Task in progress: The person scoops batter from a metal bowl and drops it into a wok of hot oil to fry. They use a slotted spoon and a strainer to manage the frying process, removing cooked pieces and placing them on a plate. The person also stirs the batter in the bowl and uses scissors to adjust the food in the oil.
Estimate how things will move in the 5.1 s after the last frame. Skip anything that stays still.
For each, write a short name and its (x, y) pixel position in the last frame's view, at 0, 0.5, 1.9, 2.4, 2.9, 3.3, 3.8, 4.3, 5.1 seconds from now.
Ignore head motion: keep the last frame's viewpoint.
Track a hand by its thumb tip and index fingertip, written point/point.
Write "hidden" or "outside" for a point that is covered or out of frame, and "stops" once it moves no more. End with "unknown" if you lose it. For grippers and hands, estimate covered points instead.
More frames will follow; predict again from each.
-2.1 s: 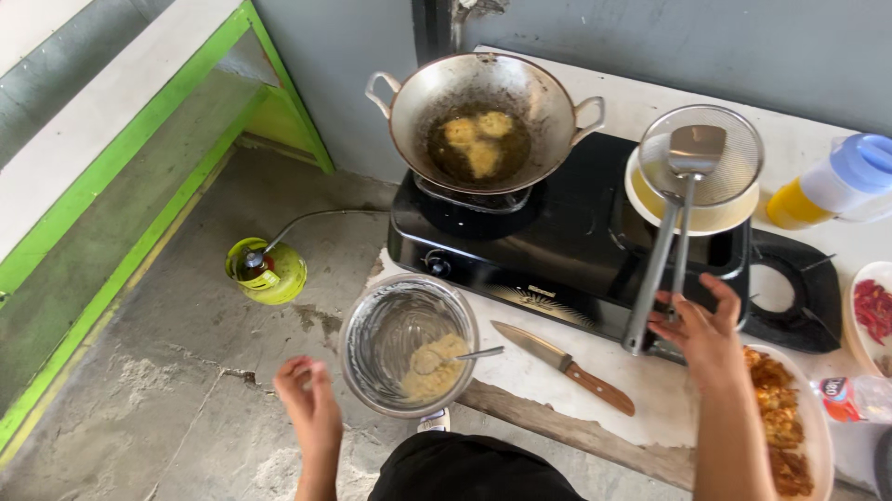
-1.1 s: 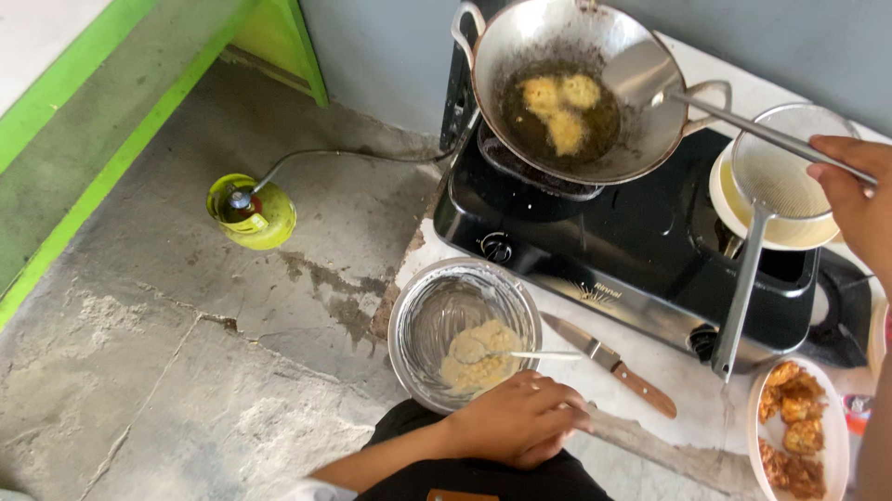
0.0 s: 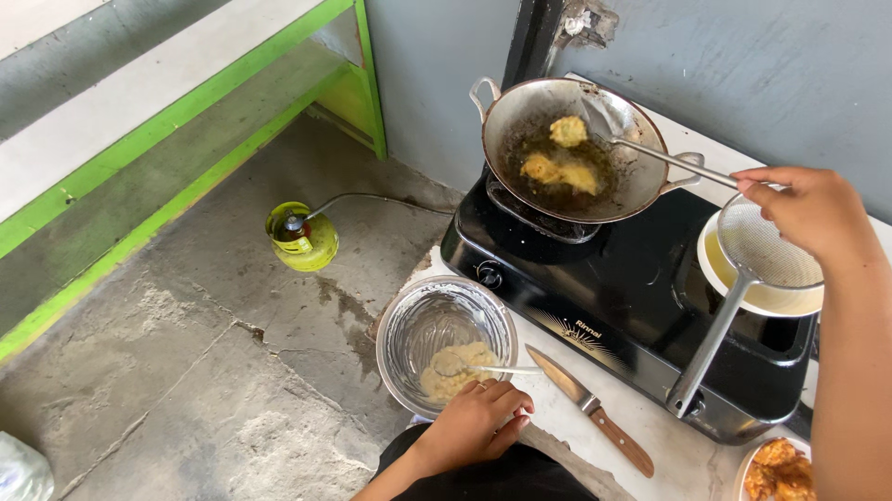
long metal spatula: (658, 154) (669, 185) (618, 180) (626, 177) (609, 151) (624, 151) (618, 170) (625, 168) (607, 174)
golden fritter: (539, 167) (534, 169) (535, 160) (536, 147) (540, 150) (540, 150) (539, 140) (537, 144) (535, 151)
round golden fritter: (567, 131) (580, 175) stops
golden fritter: (578, 177) (576, 175) (547, 179) (547, 179) (547, 179) (547, 179) (547, 179) (547, 179) (515, 161)
left hand: (522, 423)/(524, 411) (544, 437)/(546, 426) (543, 436)/(545, 426) (541, 434)/(542, 425) (543, 435)/(543, 424) (534, 429)/(534, 420) (538, 426)/(540, 418) (544, 427)/(543, 420) (538, 422)/(538, 413)
right hand: (743, 187)/(743, 181) (741, 209)/(738, 200) (700, 251)/(687, 233) (719, 235)/(699, 217) (690, 208)/(669, 188) (717, 212)/(710, 191) (705, 216)/(697, 202) (698, 197)/(696, 185) (671, 196)/(681, 197)

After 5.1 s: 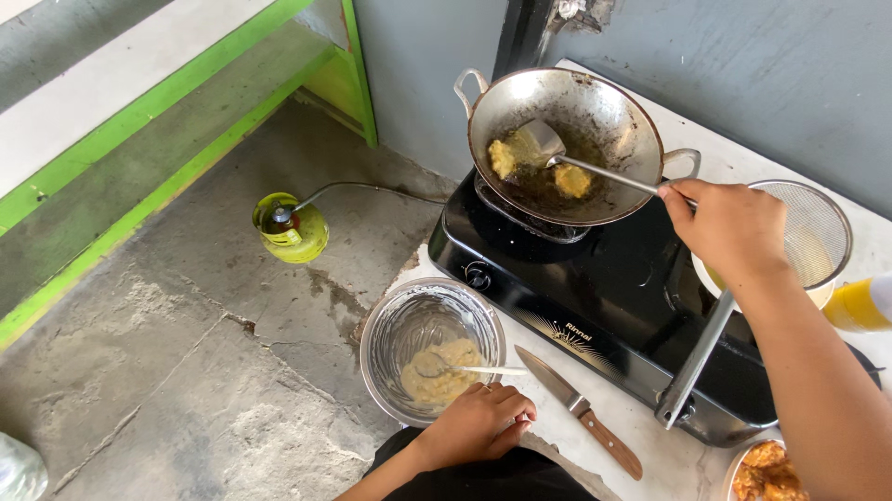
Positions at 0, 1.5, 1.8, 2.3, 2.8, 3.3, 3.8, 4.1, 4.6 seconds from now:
long metal spatula: (599, 170) (600, 103) (575, 90) (602, 105) (609, 122) (596, 158) (671, 192) (696, 176) (727, 212)
golden fritter: (524, 146) hidden (561, 159) stops
round golden fritter: (571, 180) (571, 180) (571, 180) (571, 180) (571, 180) (571, 180) (554, 184) (537, 186) (537, 186)
golden fritter: (502, 159) (523, 154) (516, 113) (533, 115) (535, 125) (540, 129) (530, 154) stops
left hand: (524, 427)/(524, 418) (526, 423)/(526, 414) (521, 420)/(524, 411) (521, 420)/(523, 411) (522, 425)/(524, 415) (524, 429)/(525, 420) (516, 429)/(517, 422) (516, 434)/(519, 427) (522, 457)/(526, 445)
right hand: (665, 194)/(675, 195) (657, 73)/(676, 69) (640, 61)/(628, 44) (670, 86)/(678, 73) (687, 125)/(702, 111) (680, 188)/(693, 181) (757, 212)/(769, 193) (794, 228)/(805, 210) (759, 332)/(760, 317)

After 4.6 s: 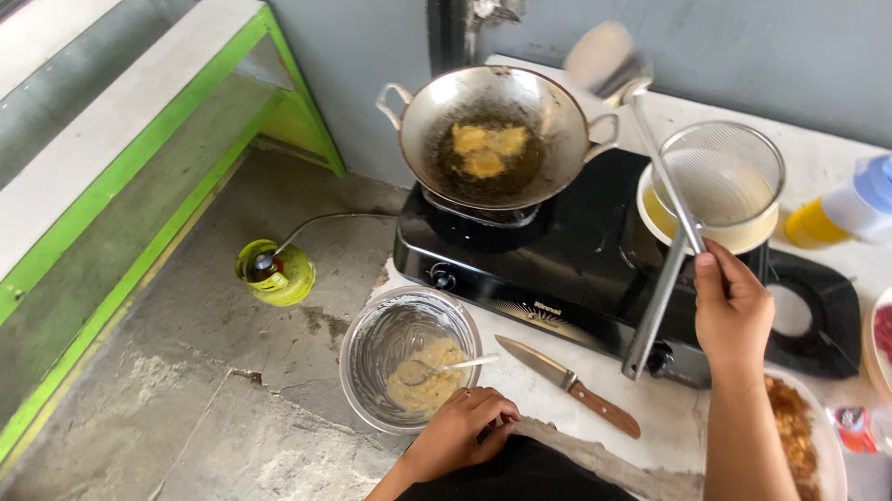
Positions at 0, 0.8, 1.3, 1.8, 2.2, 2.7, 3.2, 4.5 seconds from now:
long metal spatula: (655, 156) (692, 234) (692, 234) (692, 234) (692, 234) (692, 234) hidden hidden
metal batter bowl: (410, 359) (410, 359) (410, 359) (410, 359) (410, 359) (410, 359) (386, 324) outside
left hand: (510, 431)/(510, 418) (575, 470)/(577, 460) (606, 438)/(600, 423) (587, 466)/(584, 473) (575, 485)/(572, 467) (404, 466)/(410, 449) (373, 483)/(376, 471) outside
right hand: (702, 259)/(702, 245) (720, 352)/(677, 328) (690, 365)/(664, 339) (520, 499)/(517, 463) outside (517, 419)/(509, 404) (438, 334)/(424, 327) outside

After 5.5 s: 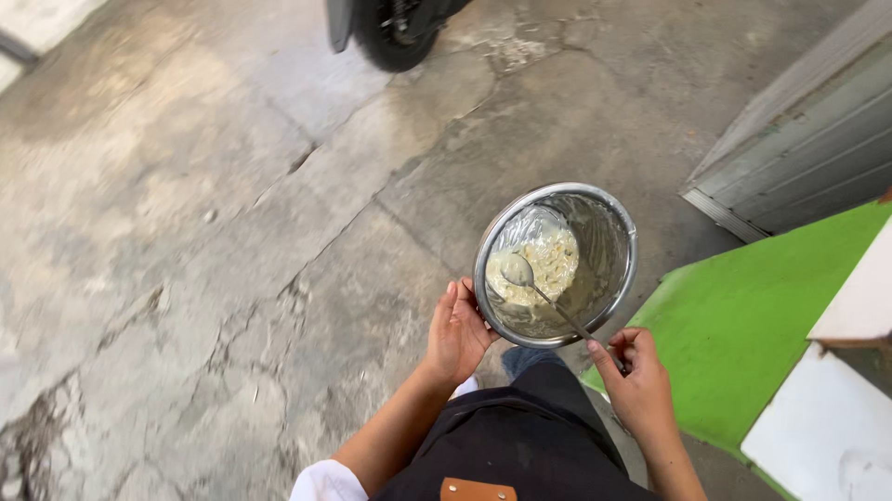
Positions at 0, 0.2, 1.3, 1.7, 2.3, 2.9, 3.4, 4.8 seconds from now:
metal batter bowl: (555, 264) (627, 146) outside outside outside outside outside outside
metal spoon: (556, 309) (601, 216) outside outside outside outside (675, 270) (675, 270)
left hand: (450, 284)/(483, 293) (511, 185)/(539, 193) outside outside outside outside outside outside
right hand: (591, 344)/(612, 336) (626, 253)/(627, 235) outside outside outside outside outside outside

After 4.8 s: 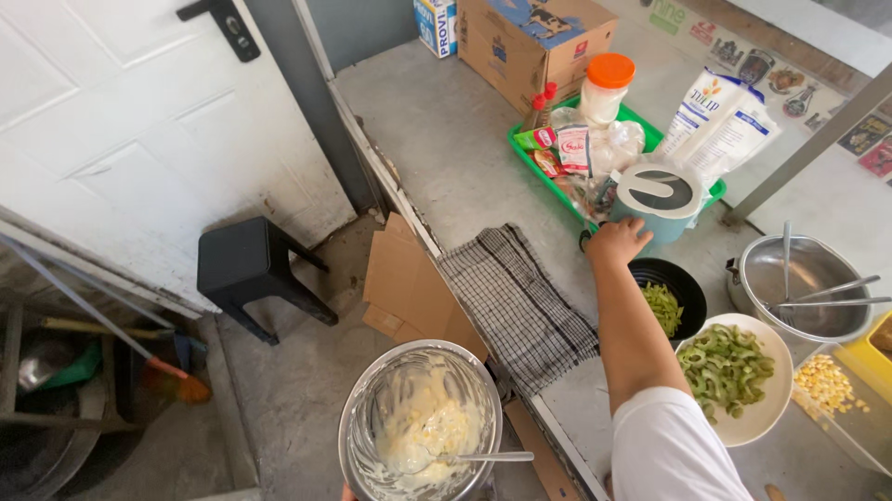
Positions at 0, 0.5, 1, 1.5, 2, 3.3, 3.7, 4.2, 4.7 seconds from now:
metal batter bowl: (421, 423) (454, 433) outside outside hidden outside outside outside outside
black-handled scissors: (587, 232) (721, 385) outside hidden hidden hidden hidden outside outside
left hand: (337, 436)/(372, 402) (375, 407)/(415, 396) outside outside outside outside outside outside outside
right hand: (594, 240)/(609, 231) (740, 394)/(725, 374) outside unknown

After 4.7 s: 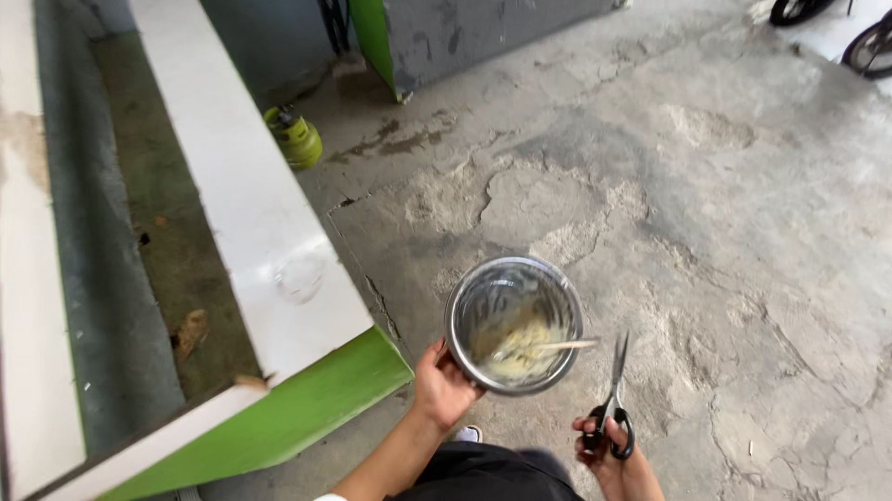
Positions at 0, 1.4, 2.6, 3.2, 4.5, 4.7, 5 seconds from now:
metal batter bowl: (513, 324) (461, 34) outside outside stops
black-handled scissors: (613, 404) (600, 102) outside outside outside stops
left hand: (439, 343)/(465, 340) (432, 38)/(445, 42) outside outside outside outside outside
right hand: (615, 422)/(593, 431) (589, 101)/(583, 112) outside outside outside outside outside

